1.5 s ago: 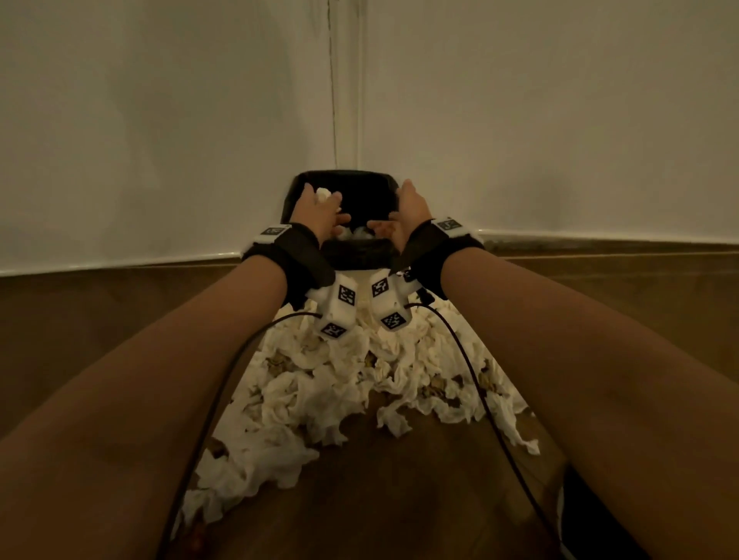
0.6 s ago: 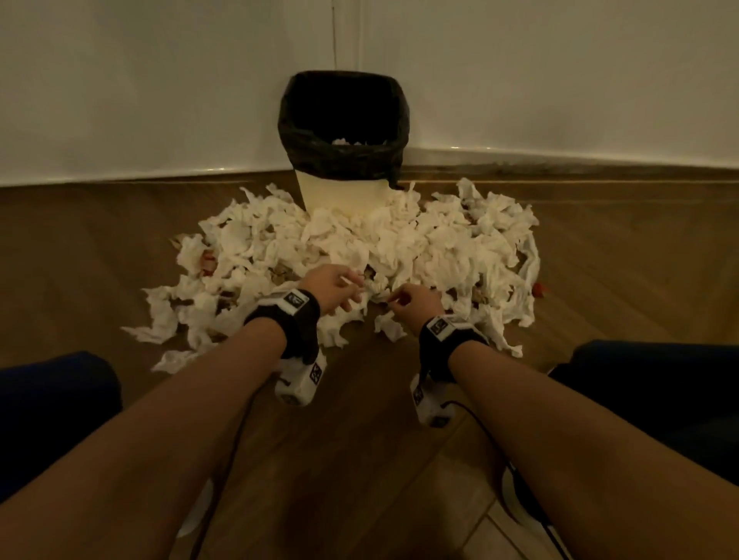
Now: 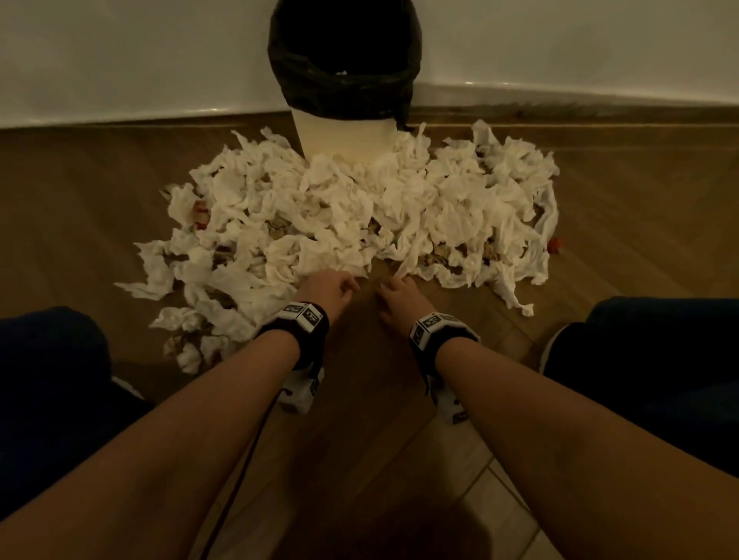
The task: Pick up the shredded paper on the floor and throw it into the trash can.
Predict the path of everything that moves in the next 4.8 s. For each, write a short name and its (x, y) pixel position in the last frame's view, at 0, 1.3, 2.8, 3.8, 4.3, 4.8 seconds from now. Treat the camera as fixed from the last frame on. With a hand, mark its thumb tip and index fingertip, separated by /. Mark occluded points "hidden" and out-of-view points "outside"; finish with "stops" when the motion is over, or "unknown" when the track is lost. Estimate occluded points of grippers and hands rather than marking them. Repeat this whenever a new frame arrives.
bunch of white paper shreds: hidden (335, 294) (315, 187) (322, 193) (325, 115) (328, 33)
crumpled white paper strip: hidden (421, 285) (424, 175) (415, 198) (404, 84) (383, 37)
left hand: (349, 289)/(356, 290) (336, 309)/(335, 283) (309, 185)/(307, 167) (316, 195)/(320, 167) outside/(314, 52) outside/(329, 9)
right hand: (381, 310)/(376, 287) (414, 286)/(427, 280) (436, 147)/(420, 147) (418, 219)/(414, 195) (402, 108)/(389, 89) (400, 41)/(397, 25)

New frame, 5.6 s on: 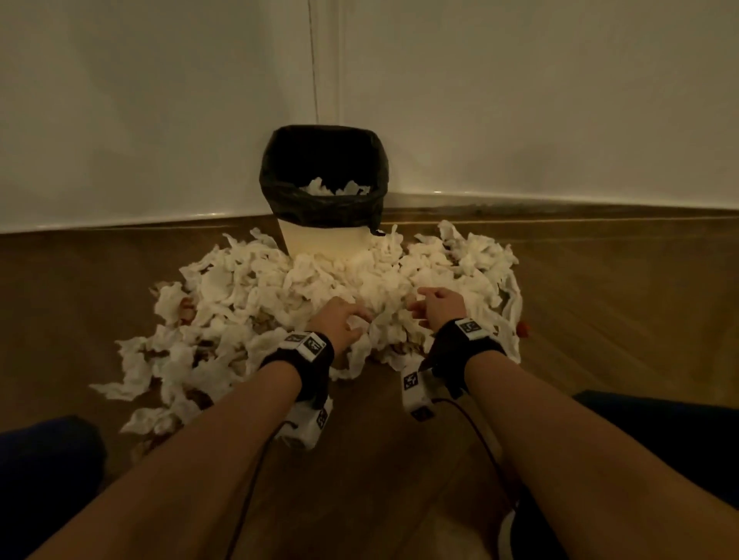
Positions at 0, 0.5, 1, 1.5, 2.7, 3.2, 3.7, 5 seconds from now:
crumpled white paper scrap: hidden (362, 351) (353, 345) (351, 334) (345, 323) (323, 187) hidden (306, 146)
crumpled white paper scrap: hidden (438, 349) (438, 349) (436, 359) (427, 342) (423, 173) (376, 37) (355, 123)
left hand: (362, 328)/(369, 320) (360, 364)/(365, 347) (360, 371)/(363, 360) (347, 323)/(351, 312) (349, 302)/(354, 308) (315, 171)/(330, 165) (250, 16)/(261, 3) (312, 103)/(268, 77)
right hand: (428, 293)/(416, 292) (437, 345)/(444, 343) (397, 377)/(423, 363) (426, 368)/(430, 363) (420, 323)/(419, 335) (430, 122)/(406, 171) (390, 69)/(380, 56) (358, 104)/(383, 105)

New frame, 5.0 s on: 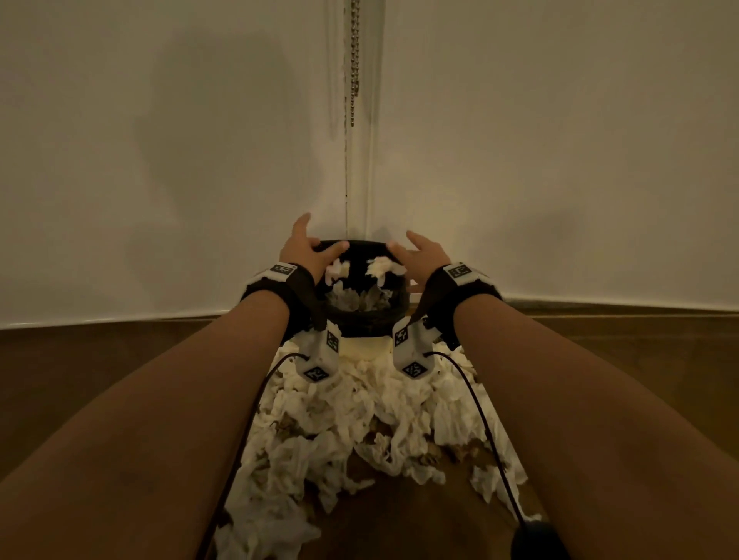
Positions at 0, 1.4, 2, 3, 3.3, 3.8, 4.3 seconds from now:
white and tan paper shreds: hidden hidden (421, 451) (424, 440) (393, 367) (353, 276) (346, 259)
brownish paper scrap: hidden hidden (452, 449) hidden hidden (425, 296) (372, 290)
left hand: (345, 240)/(309, 216) (408, 449)/(414, 445) (430, 482)/(439, 459) (443, 430)/(440, 418) (399, 360)/(398, 348) (342, 264)/(332, 266) (358, 268)/(346, 247)
right hand: (384, 240)/(405, 233) (451, 461)/(455, 439) (462, 454)/(463, 455) (486, 434)/(474, 432) (465, 383)/(459, 365) (430, 299)/(436, 290) (389, 284)/(374, 281)

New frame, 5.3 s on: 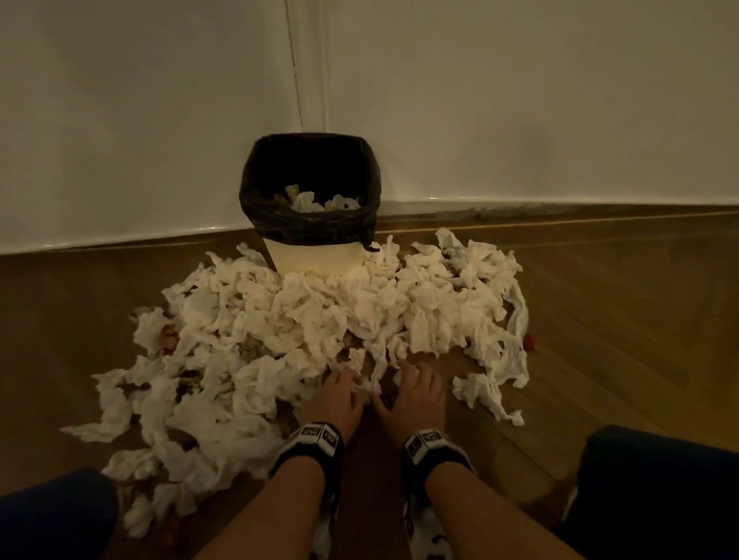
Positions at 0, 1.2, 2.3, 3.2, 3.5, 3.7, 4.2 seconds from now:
clump of white paper shreds: (352, 364) (355, 361) (355, 370) (308, 163) (273, 112) (296, 150) hidden
white and brown paper scraps: hidden (408, 353) (414, 355) (404, 199) (358, 148) (336, 163) hidden
left hand: (359, 384)/(358, 376) (369, 388)/(369, 363) (354, 352)/(359, 350) (286, 168)/(286, 138) (274, 126)/(275, 96) (286, 95)/(274, 81) (289, 181)/(295, 162)
right hand: (372, 388)/(403, 363) (412, 358)/(405, 350) (419, 345)/(413, 345) (405, 208)/(415, 192) (361, 148)/(352, 133) (345, 124)/(335, 125) (399, 172)/(388, 172)

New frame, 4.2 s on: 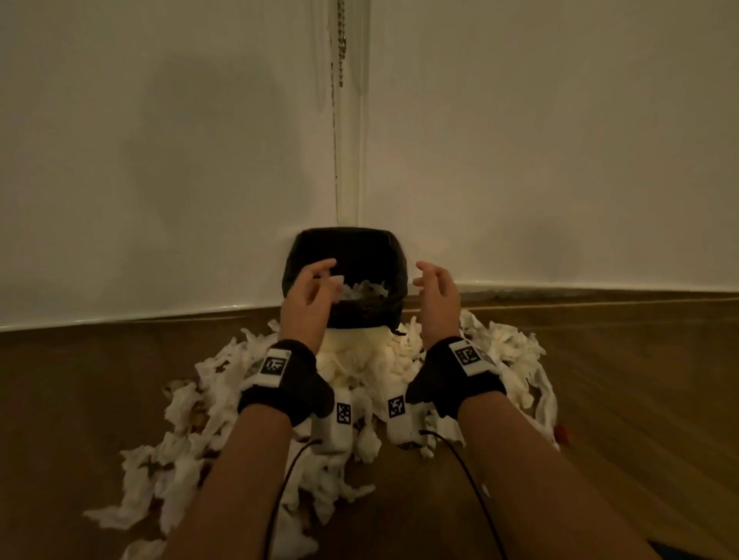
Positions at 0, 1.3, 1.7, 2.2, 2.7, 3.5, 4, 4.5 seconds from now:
white paper wad: hidden hidden (356, 436) (359, 403) (347, 403) (329, 363) (314, 270) (324, 242)
white paper strip: hidden hidden hidden (363, 491) (345, 482) (373, 403) (443, 268) (413, 231)
left hand: (330, 276)/(336, 260) (381, 467)/(390, 437) (372, 461)/(374, 444) (358, 409)/(363, 390) (353, 388)/(365, 392) (316, 372)/(332, 331) (306, 275)/(319, 252) (327, 246)/(329, 229)
right hand: (426, 267)/(416, 266) (437, 448)/(432, 448) (426, 435)/(427, 455) (376, 462)/(386, 454) (339, 496)/(354, 466) (378, 390)/(379, 372) (457, 241)/(434, 246) (409, 224)/(402, 200)

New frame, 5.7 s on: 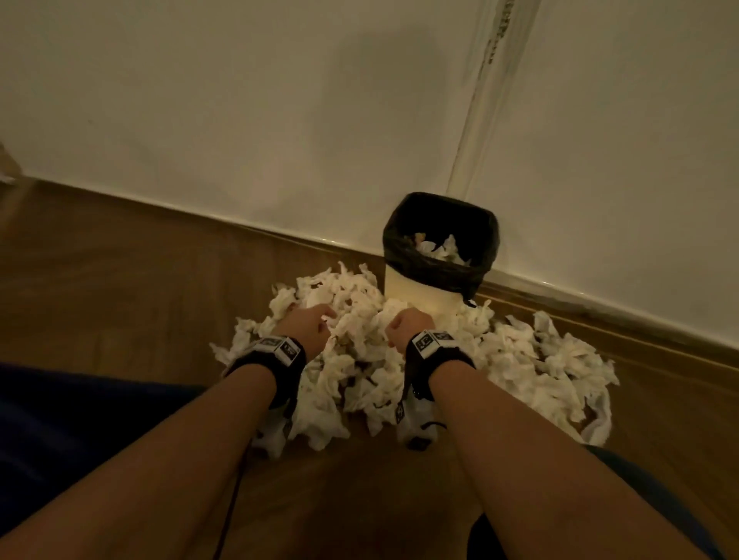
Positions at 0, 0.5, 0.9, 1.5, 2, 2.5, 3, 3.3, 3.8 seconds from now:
large bunch of white paper: (322, 398) (322, 398) (322, 398) (319, 410) (312, 397) (323, 369) (325, 370) (332, 339) (337, 304)
small white paper scrap: hidden hidden hidden (375, 359) (373, 356) (394, 339) (409, 337) (420, 322) (425, 278)
left hand: (326, 322)/(337, 315) (290, 383)/(304, 375) (294, 382)/(307, 376) (303, 431)/(311, 412) (293, 385)/(297, 382) (308, 373)/(298, 356) (301, 357)/(309, 354) (311, 317)/(316, 311) (325, 270)/(344, 275)
right hand: (391, 325)/(392, 329) (364, 388)/(374, 362) (370, 372)/(367, 377) (375, 347)/(375, 355) (385, 343)/(369, 347) (393, 347)/(391, 321) (404, 344)/(394, 326) (422, 310)/(411, 313) (412, 278)/(409, 255)

